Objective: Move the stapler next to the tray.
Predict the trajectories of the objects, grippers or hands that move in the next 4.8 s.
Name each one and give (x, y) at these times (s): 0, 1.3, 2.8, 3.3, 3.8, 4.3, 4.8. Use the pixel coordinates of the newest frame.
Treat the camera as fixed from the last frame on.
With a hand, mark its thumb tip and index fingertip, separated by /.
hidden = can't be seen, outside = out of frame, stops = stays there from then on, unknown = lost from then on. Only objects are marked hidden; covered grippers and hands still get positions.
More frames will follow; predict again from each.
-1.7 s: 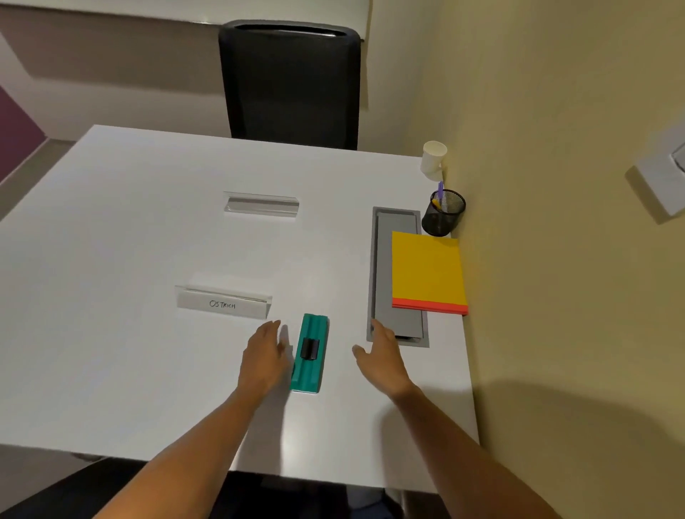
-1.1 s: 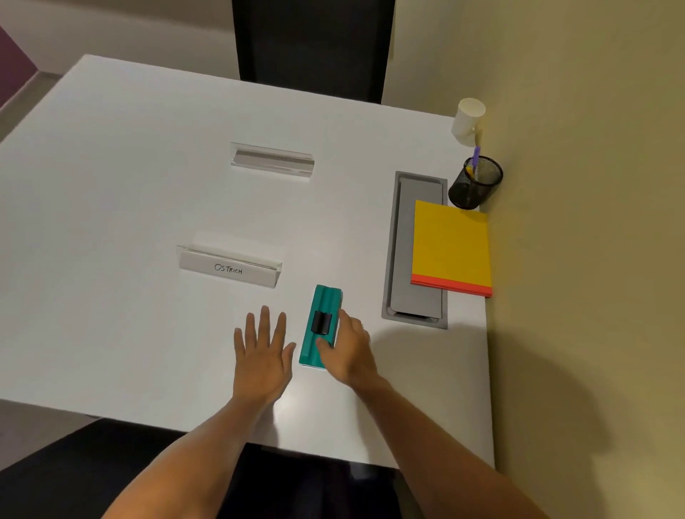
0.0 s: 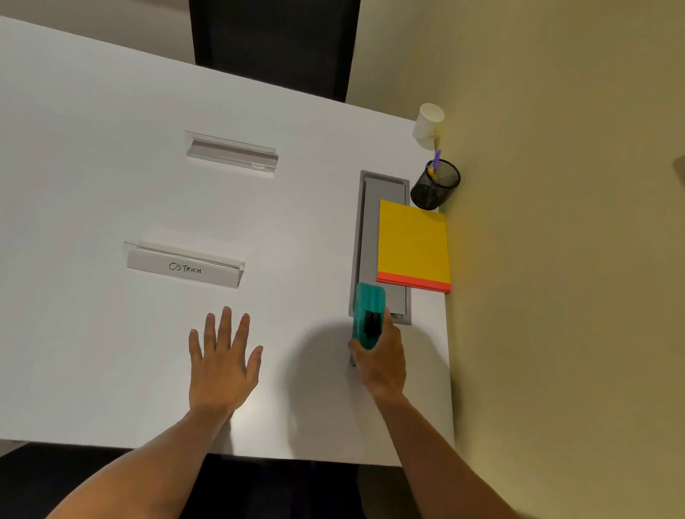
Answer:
teal stapler: (369, 319) (433, 329) (459, 398) (459, 398) hidden hidden hidden
left hand: (254, 351)/(241, 321) (256, 349)/(240, 322) outside unknown
right hand: (351, 339)/(385, 310) (406, 361)/(447, 330) outside/(347, 485) outside unknown

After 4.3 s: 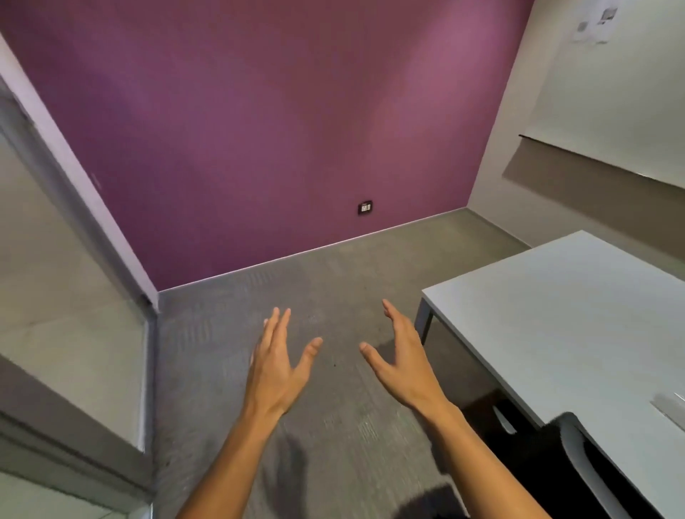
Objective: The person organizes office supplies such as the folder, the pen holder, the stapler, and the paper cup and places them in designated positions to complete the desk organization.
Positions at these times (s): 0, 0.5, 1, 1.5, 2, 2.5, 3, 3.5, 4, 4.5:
left hand: (315, 338)/(284, 305) (303, 250)/(279, 237) (325, 187)/(307, 183) (340, 143)/(331, 141) (392, 134)/(387, 134) (445, 117)/(441, 118) (480, 110)/(482, 112) (534, 111)/(539, 115) (599, 122)/(605, 127) (669, 138)/(682, 143)
right hand: (360, 340)/(384, 297) (339, 246)/(354, 222) (351, 191)/(363, 174) (365, 155)/(381, 142) (413, 145)/(431, 136) (457, 128)/(475, 124) (495, 122)/(513, 119) (543, 128)/(564, 128) (607, 137)/(631, 137) (674, 146)/outside

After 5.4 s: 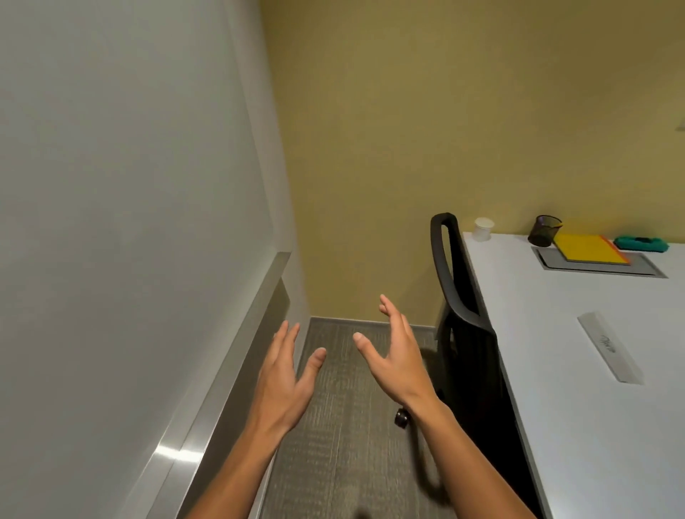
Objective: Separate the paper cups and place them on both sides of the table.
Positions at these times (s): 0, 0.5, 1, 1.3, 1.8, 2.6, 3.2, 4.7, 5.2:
white paper cup: (483, 229) (483, 229) (483, 229) (483, 229) (483, 229) (483, 229) (489, 226) (519, 182) (522, 195)
white paper cup: (484, 226) (484, 226) (484, 226) (484, 226) (484, 226) (484, 226) (490, 224) (519, 208) (524, 222)
left hand: (320, 348)/(296, 319) (367, 255)/(351, 240) (386, 207)/(381, 201) (410, 193)/(408, 192) (454, 187)/(452, 178) (491, 226)/(495, 216) (484, 229)/(492, 221) (523, 176)/(535, 177) (522, 200)/(542, 191)
right hand: (356, 332)/(383, 293) (400, 247)/(424, 223) (420, 209)/(447, 196) (440, 202)/(466, 190) (470, 197)/(495, 190) (491, 212)/(514, 213) (502, 223)/(525, 226) (506, 204)/(535, 213) (510, 219)/(542, 225)

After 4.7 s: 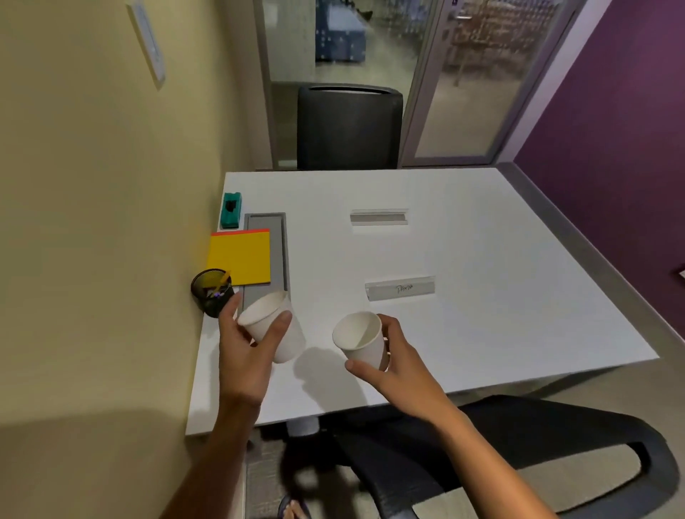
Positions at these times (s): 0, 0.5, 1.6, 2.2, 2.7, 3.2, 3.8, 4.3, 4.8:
white paper cup: (272, 324) (405, 336) (558, 300) (585, 303) (534, 294) (474, 295) (467, 298) stops
white paper cup: (361, 341) (533, 357) (673, 303) outside (671, 266) (607, 247) (576, 244) (590, 241) (660, 252)
left hand: (284, 315)/(243, 289) (439, 344)/(393, 302) (585, 307)/(548, 273) (617, 304)/(574, 281) (564, 291)/(525, 284) (498, 294)/(468, 288) (495, 294)/(456, 291) (522, 280)/(490, 275) (622, 280)/(594, 260)
right hand: (347, 362)/(367, 318) (515, 377)/(528, 331) (658, 306)/(676, 285) outside/(683, 273) (672, 276)/(656, 255) (609, 256)/(594, 240) (577, 254)/(567, 237) (596, 251)/(577, 235) (663, 265)/(645, 244)

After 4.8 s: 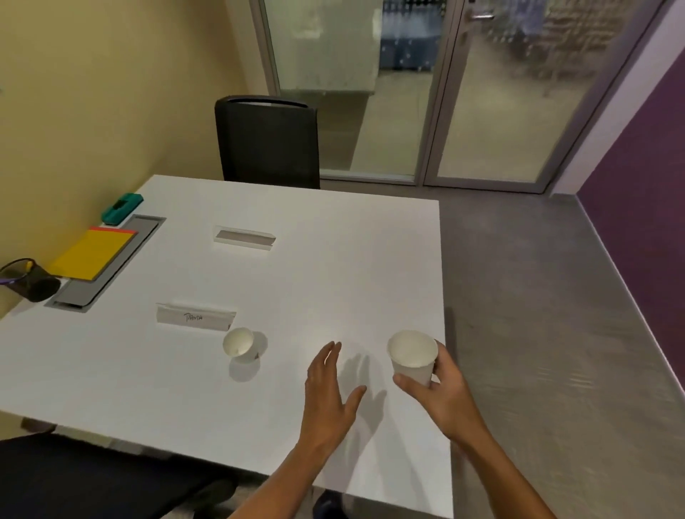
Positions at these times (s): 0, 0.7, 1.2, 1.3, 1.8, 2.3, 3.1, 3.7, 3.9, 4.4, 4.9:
white paper cup: (413, 358) (637, 428) (628, 328) (619, 293) (583, 201) (573, 142) (467, 99) (418, 66) (407, 56) (361, 61) (310, 57)
left hand: (363, 383)/(337, 343) (628, 470)/(599, 389) (623, 370)/(602, 317) (591, 331)/(586, 290) (546, 218)/(529, 199) (535, 164)/(522, 157) (450, 117)/(435, 111) (406, 84)/(392, 81) (397, 78)/(383, 74) (353, 89)/(338, 84) (311, 101)/(299, 100)
right hand: (393, 380)/(413, 340) (614, 448)/(637, 401) (611, 346)/(628, 313) (603, 306)/(619, 277) (571, 210)/(580, 194) (565, 150)/(571, 136) (466, 106)/(461, 94) (422, 73)/(413, 63) (412, 62)/(402, 53) (369, 65)/(354, 59) (320, 61)/(300, 55)

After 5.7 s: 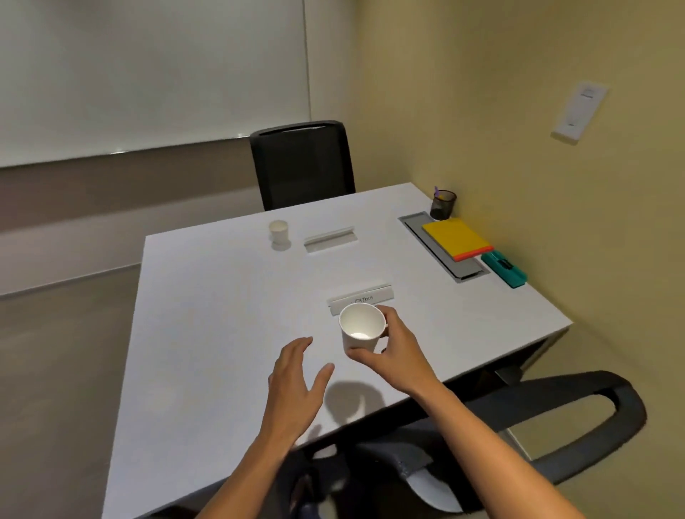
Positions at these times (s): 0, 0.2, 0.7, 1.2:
white paper cup: (362, 329) (334, 316) (314, 330) (312, 335)
left hand: (331, 364)/(313, 338) (306, 342)/(291, 319) (285, 327)/(278, 316) (279, 330)/(274, 315)
right hand: (350, 351)/(367, 311) (324, 333)/(338, 293) (307, 343)/(320, 316) (306, 350)/(321, 320)

